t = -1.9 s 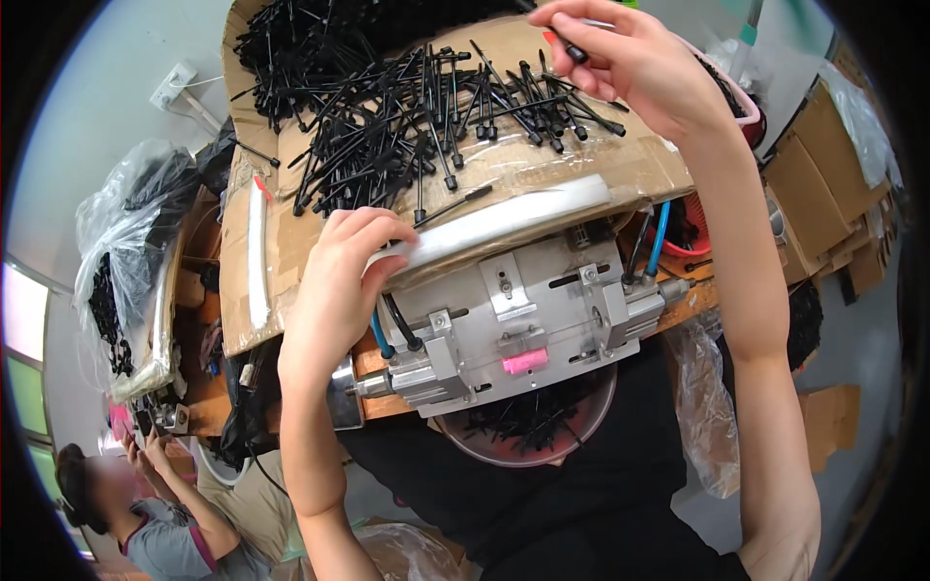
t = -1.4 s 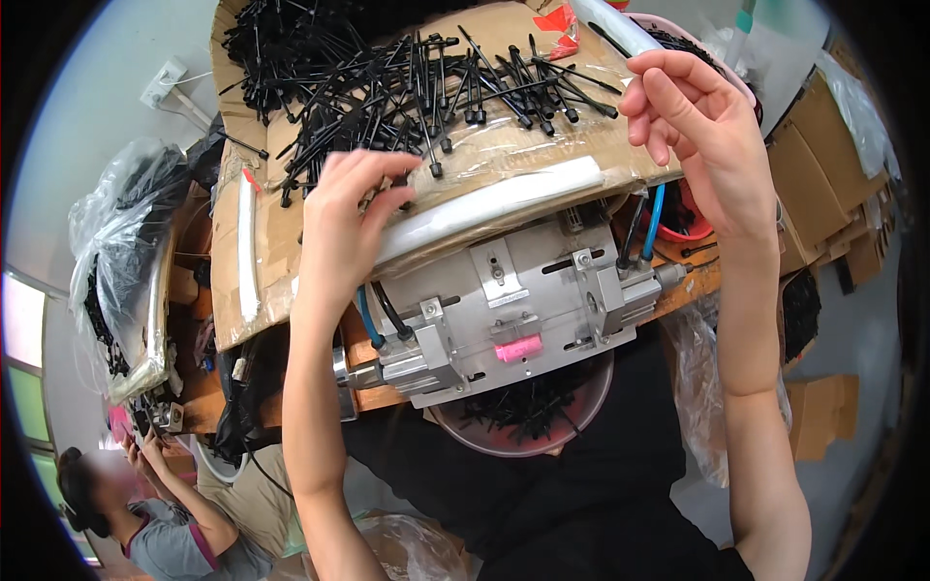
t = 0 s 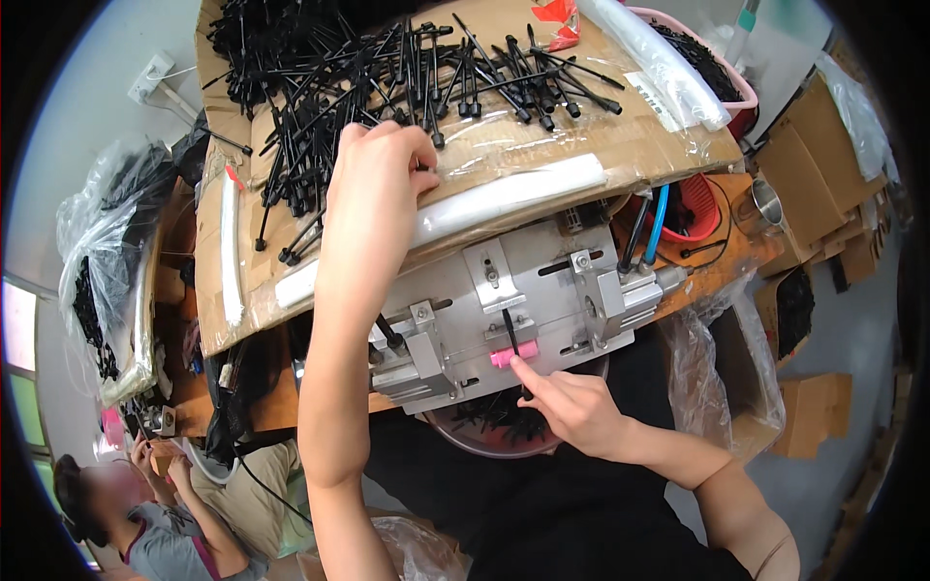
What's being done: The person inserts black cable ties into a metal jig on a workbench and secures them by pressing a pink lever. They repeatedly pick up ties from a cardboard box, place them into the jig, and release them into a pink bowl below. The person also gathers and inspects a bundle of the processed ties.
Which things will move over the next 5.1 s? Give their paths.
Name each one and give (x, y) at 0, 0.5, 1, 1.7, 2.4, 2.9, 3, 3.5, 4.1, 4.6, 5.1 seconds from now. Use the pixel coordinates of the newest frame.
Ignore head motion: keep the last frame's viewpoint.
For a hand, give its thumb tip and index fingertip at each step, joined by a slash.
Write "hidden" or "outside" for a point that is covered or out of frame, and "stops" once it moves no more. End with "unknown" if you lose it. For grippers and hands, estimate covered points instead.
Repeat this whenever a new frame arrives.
black cable tie: (485, 255) (518, 338) (525, 350) hidden hidden hidden hidden hidden hidden hidden hidden
black cable tie: (406, 158) (406, 158) (406, 158) (512, 338) (506, 327) hidden hidden hidden (455, 336) hidden hidden
black cable tie: hidden hidden hidden hidden (682, 178) (607, 338) (598, 347) (595, 353) (518, 343) hidden hidden
black cable tie: hidden hidden hidden (562, 320) (562, 320) (562, 320) (562, 320) (534, 317) (449, 338) hidden hidden
left hand: (422, 176)/(420, 159) (525, 415)/(520, 353) (437, 256)/(432, 201) (530, 400)/(521, 350) (526, 396)/(519, 347) (522, 342)/(534, 292) (521, 344)/(519, 317) (503, 344)/(499, 328) (414, 339)/(399, 329) (450, 143)/(464, 113) (404, 220)/(399, 204)
right hand: (527, 401)/(515, 356) (583, 376)/(596, 301) (593, 144)/(588, 124) (573, 25)/(568, 30) (655, 280)/(662, 246) (590, 401)/(594, 373) (586, 407)/(593, 368) (576, 408)/(590, 361) (529, 399)/(520, 348) (579, 179)/(574, 178) (487, 107)/(479, 99)

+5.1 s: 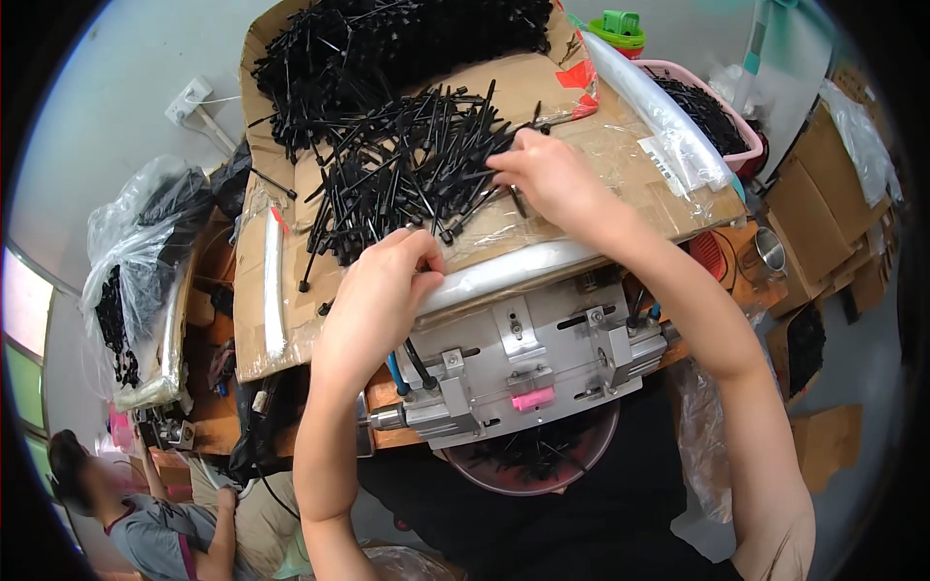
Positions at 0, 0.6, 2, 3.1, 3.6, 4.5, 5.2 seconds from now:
black cable tie: hidden hidden hidden (519, 186) (525, 187) (534, 382) hidden
black cable tie: hidden hidden hidden hidden hidden (668, 170) (531, 391)
black cable tie: hidden hidden hidden hidden hidden (471, 225) (457, 294)
left hand: (433, 280)/(429, 266) (545, 443)/(534, 395) (435, 306)/(434, 286) (515, 449)/(500, 394) (474, 220)/(488, 196) (545, 437)/(536, 393) (456, 254)/(455, 240)
right hand: (508, 174)/(500, 166) (669, 224)/(652, 200) (525, 203)/(511, 195) (542, 446)/(533, 397) (542, 147)/(523, 141) (707, 222)/(687, 189) (537, 446)/(534, 403)

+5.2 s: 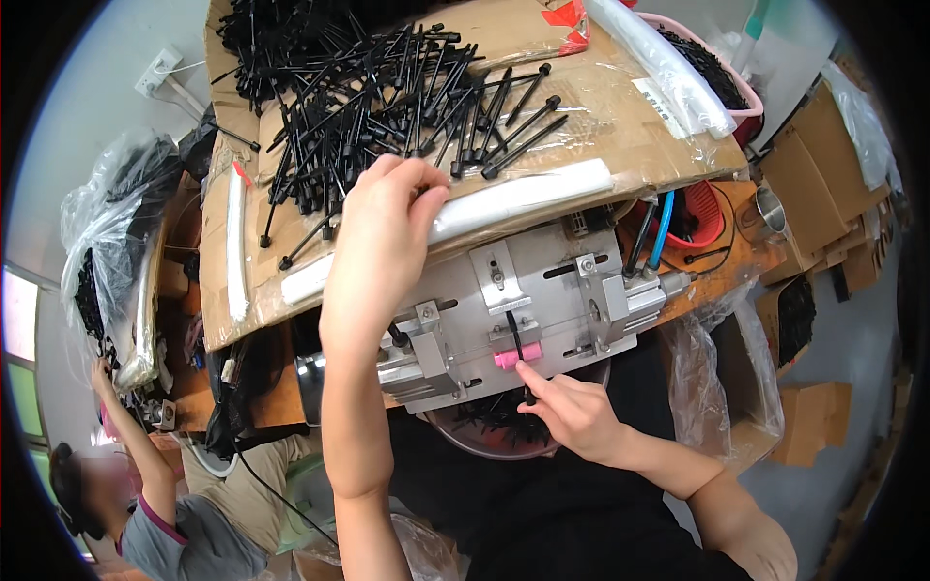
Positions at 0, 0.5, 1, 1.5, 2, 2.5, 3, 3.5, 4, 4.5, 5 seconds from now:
black cable tie: (517, 346) (529, 348) (578, 382) hidden hidden hidden hidden hidden hidden hidden hidden
black cable tie: (428, 228) (417, 290) (517, 333) hidden hidden hidden hidden hidden hidden hidden hidden
black cable tie: hidden hidden hidden hidden hidden hidden (477, 133) (432, 187) (520, 334) (519, 358) hidden
black cable tie: (522, 129) (522, 129) (522, 129) (522, 129) (522, 129) (522, 129) (530, 129) (547, 47) (699, 120) (527, 346) hidden
left hand: (431, 191)/(431, 178) (450, 371)/(425, 299) (524, 414)/(524, 348) (311, 410)/(372, 416) (610, 420)/(610, 391) (554, 434)/(544, 429) (477, 242)/(491, 215) (408, 264)/(417, 243) (521, 408)/(526, 348) (500, 432)/(481, 371) (474, 265)/(492, 212)
right hand: (525, 406)/(522, 359) (533, 414)/(530, 389) (571, 472)/(574, 447) (567, 541)/(566, 546) (688, 325)/(700, 325) (702, 233)/(704, 221) (566, 115)/(560, 110) (612, 48)/(590, 27) (723, 199)/(711, 158) (544, 407)/(533, 362) (603, 255)/(586, 214)

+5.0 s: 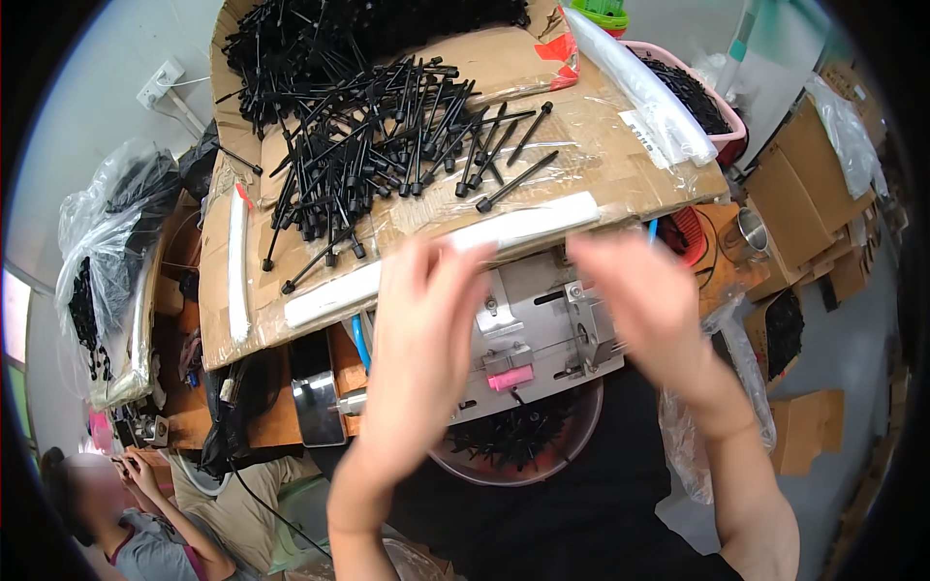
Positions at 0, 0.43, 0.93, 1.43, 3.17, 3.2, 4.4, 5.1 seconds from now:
black cable tie: hidden (436, 191) (515, 360) (513, 381) hidden hidden hidden hidden
black cable tie: (529, 134) (538, 111) (674, 171) (517, 374) hidden hidden hidden hidden
black cable tie: hidden hidden (479, 152) (479, 152) (512, 360) (514, 359) hidden hidden
black cable tie: (517, 180) (517, 180) (517, 180) (517, 180) (568, 87) (580, 83) (517, 366) hidden
black cable tie: hidden hidden hidden hidden (464, 163) (464, 163) (395, 251) (513, 360)
black cable tie: hidden hidden (496, 142) (496, 142) (496, 142) (496, 142) (496, 142) (552, 122)
left hand: (470, 295)/(488, 244) (429, 258)/(442, 236) (514, 433)/(520, 376) (493, 454)/(486, 398) (524, 424)/(517, 377) (523, 421)/(519, 372) (383, 329)/(387, 269) (518, 430)/(520, 371)
right hand: (593, 284)/(578, 246) (596, 109)/(582, 96) (685, 258)/(682, 216) (526, 433)/(520, 385) (590, 107)/(572, 81) (624, 112)/(605, 88) (527, 423)/(521, 379) (560, 163)/(552, 146)

